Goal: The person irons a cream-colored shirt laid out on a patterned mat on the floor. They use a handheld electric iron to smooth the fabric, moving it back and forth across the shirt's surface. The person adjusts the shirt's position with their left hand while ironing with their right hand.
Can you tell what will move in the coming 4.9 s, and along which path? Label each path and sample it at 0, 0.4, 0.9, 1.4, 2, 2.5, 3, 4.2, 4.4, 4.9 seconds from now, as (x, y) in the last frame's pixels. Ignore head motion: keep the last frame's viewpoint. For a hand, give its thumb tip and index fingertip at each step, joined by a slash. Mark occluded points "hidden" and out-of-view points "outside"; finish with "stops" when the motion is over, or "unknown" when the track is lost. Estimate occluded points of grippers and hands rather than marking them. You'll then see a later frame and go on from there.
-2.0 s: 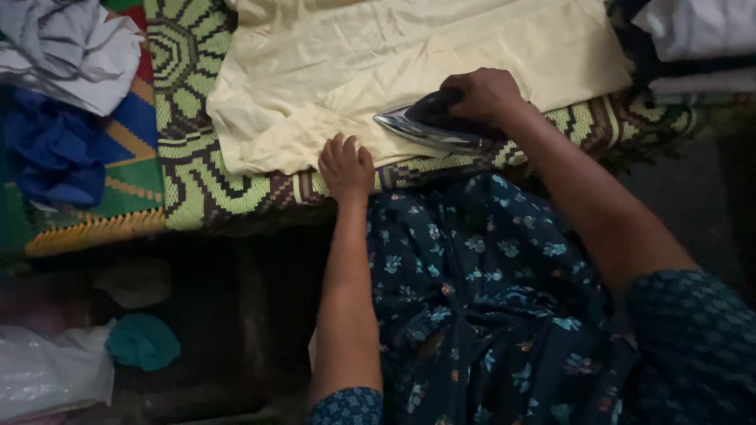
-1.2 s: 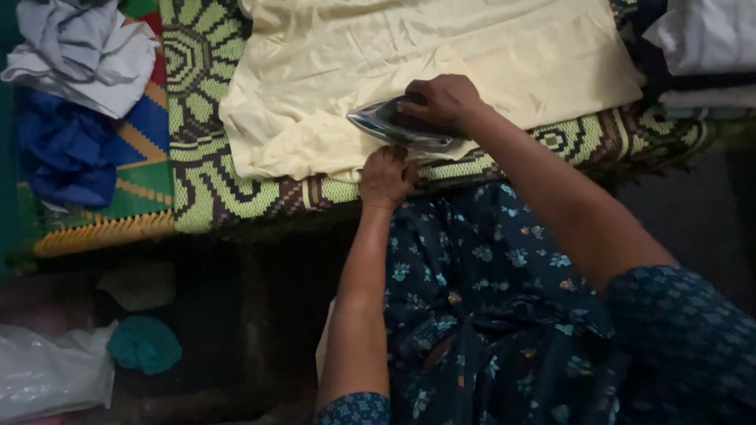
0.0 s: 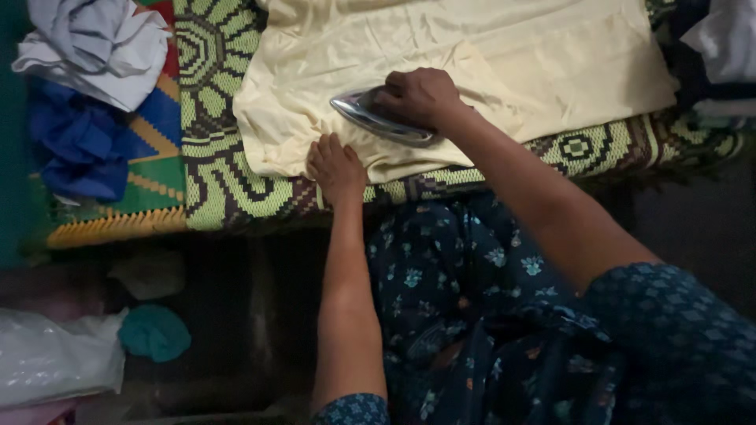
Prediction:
black and chrome electric iron: (390, 116) (423, 105) (478, 92) (475, 76) (486, 80) (483, 90) (427, 119) (478, 78) (476, 90) (461, 106)
left hand: (347, 147)/(333, 134) (343, 147)/(331, 135) (375, 134)/(353, 114) (375, 134)/(352, 114) (374, 135)/(351, 115) (374, 134)/(353, 113) (366, 131)/(352, 113) (364, 132)/(349, 118) stops
right hand: (378, 98)/(392, 90) (417, 84)/(432, 76) (480, 70)/(498, 67) (478, 49)/(496, 49) (490, 52)/(507, 54) (483, 69)/(504, 66) (422, 104)/(440, 96) (478, 51)/(496, 52) (476, 66)/(491, 67) (457, 86)/(473, 81)

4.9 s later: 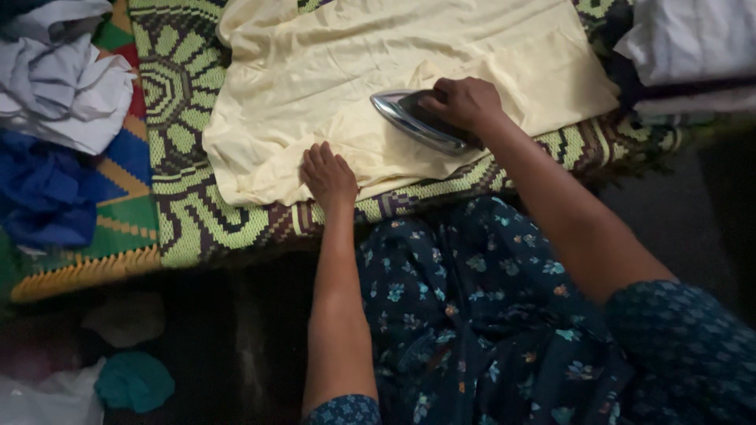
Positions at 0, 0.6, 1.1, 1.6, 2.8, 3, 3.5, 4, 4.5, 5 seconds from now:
black and chrome electric iron: (428, 120) (418, 129) (370, 129) (350, 137) (415, 135) (440, 124) (411, 144) (421, 126) (384, 127) (431, 93)
left hand: (339, 156)/(324, 144) (340, 153)/(324, 139) (340, 151)/(323, 136) (305, 153)/(293, 140) (327, 151)/(316, 138) (336, 155)/(330, 148) (331, 153)/(326, 148) (332, 158)/(329, 153) stops
right hand: (421, 102)/(437, 96) (415, 119)/(423, 103) (360, 115)/(371, 102) (341, 130)/(355, 115) (407, 127)/(417, 109) (439, 116)/(446, 98) (403, 137)/(414, 125) (413, 113)/(431, 102) (374, 110)/(393, 105) (424, 67)/(448, 67)

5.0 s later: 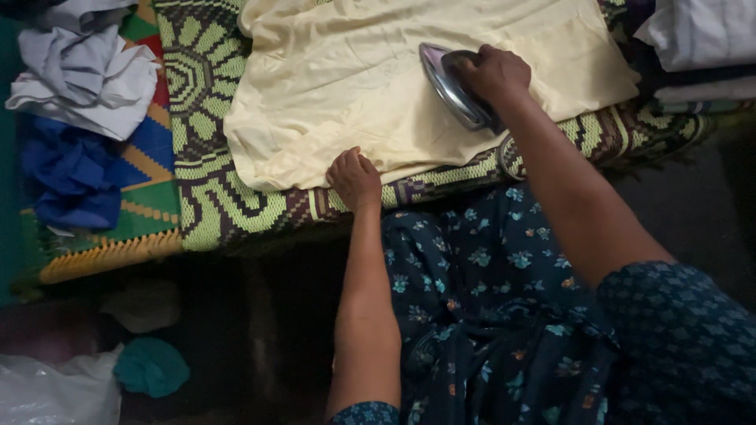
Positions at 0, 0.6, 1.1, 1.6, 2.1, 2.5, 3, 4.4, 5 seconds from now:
black and chrome electric iron: (461, 87) (466, 104) (457, 111) (522, 91) (599, 70) (608, 51) (620, 30) (698, 66) (594, 36)
left hand: (361, 155)/(358, 149) (362, 155)/(359, 149) (365, 157)/(364, 155) (365, 159)/(362, 154) (365, 161)/(363, 158) (364, 161)/(364, 159) (362, 154)/(360, 155) (247, 1)/outside (298, 77)/(276, 57)
right hand: (456, 60)/(479, 60) (461, 78)/(483, 78) (453, 91)/(474, 91) (521, 65)/(546, 67) (600, 35)/(630, 36) (614, 21)/(643, 28) (625, 2)/(656, 2) unknown

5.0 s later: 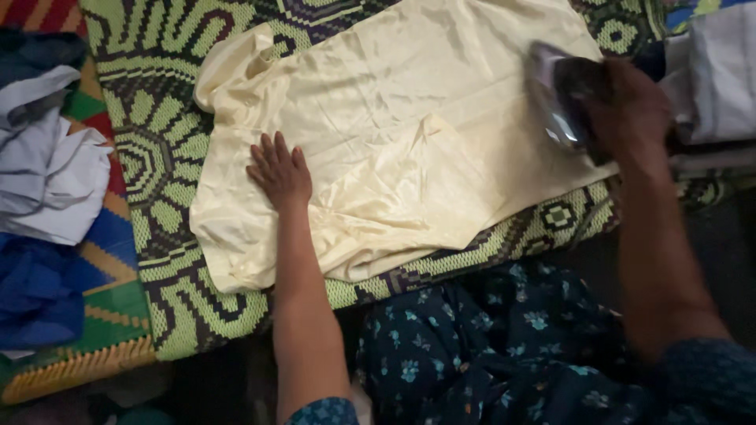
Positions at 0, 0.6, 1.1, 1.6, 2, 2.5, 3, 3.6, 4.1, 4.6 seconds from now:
black and chrome electric iron: (572, 100) (363, 116) (349, 133) (332, 119) (362, 102) (367, 77) (417, 54) (440, 40) (459, 18) outside
left hand: (297, 151)/(276, 135) (299, 154)/(281, 137) (301, 154)/(283, 137) (301, 157)/(283, 139) (300, 154)/(281, 137) (343, 122)/(325, 101) stops
right hand: (579, 101)/(600, 68) (372, 104)/(365, 81) (346, 123)/(345, 104) (340, 115)/(332, 89) (369, 94)/(365, 71) (375, 72)/(373, 43) (422, 42)/(425, 16) (450, 24)/outside (465, 1)/outside outside

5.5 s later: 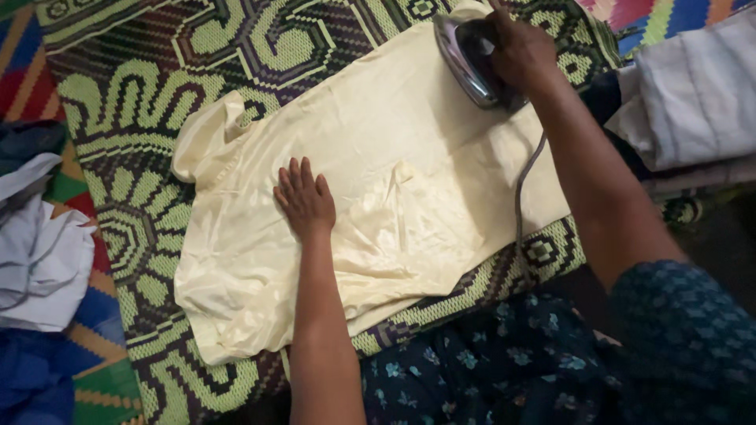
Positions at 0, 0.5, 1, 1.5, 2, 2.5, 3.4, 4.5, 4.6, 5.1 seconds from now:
black and chrome electric iron: (477, 63) (481, 98) (481, 98) (463, 62) (500, 67) (496, 42) (495, 105) (439, 100) (437, 87) (432, 124)

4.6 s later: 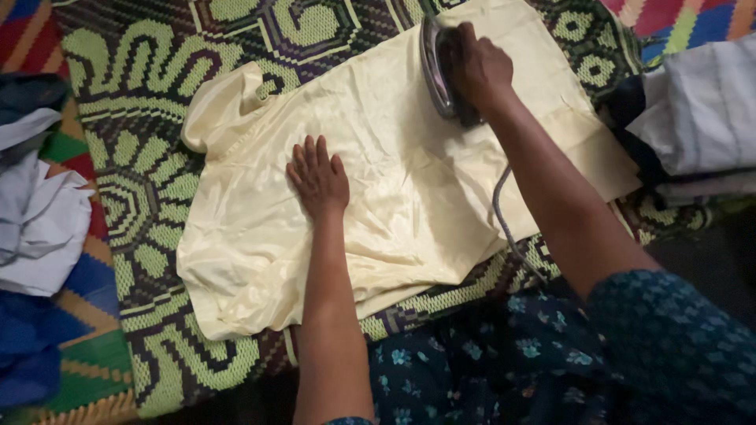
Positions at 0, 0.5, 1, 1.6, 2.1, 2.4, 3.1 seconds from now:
black and chrome electric iron: (451, 71) (444, 108) (471, 55) (538, 47) (531, 101) (436, 139) (448, 86)
left hand: (336, 157)/(319, 137) (335, 157)/(318, 138) (334, 156)/(317, 136) (333, 156)/(316, 136) (329, 175)/(317, 158) (327, 205)/(308, 188) (326, 209)/(307, 190)
right hand: (452, 49)/(462, 30) (448, 95)/(451, 76) (468, 26)/(482, 14) (551, 22)/(565, 23) (534, 85)/(552, 66) (437, 127)/(444, 111) (451, 64)/(457, 54)

